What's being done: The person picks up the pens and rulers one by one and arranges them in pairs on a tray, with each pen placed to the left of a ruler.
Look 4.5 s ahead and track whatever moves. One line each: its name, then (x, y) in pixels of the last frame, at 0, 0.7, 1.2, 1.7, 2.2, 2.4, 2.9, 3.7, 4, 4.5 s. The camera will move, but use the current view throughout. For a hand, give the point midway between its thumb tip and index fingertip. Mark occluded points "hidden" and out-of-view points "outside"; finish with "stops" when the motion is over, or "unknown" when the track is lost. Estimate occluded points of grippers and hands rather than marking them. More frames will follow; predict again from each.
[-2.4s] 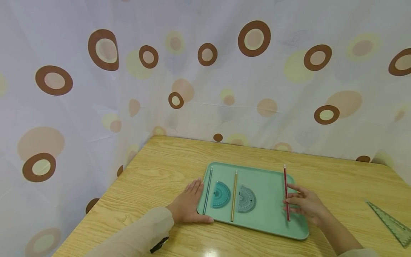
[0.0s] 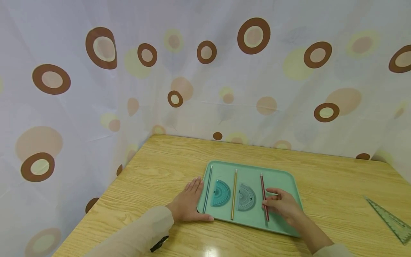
right hand: (267, 193) (264, 195) (264, 194) (263, 194) (268, 191) (273, 190) (287, 189) (325, 187) (333, 188) (341, 189)

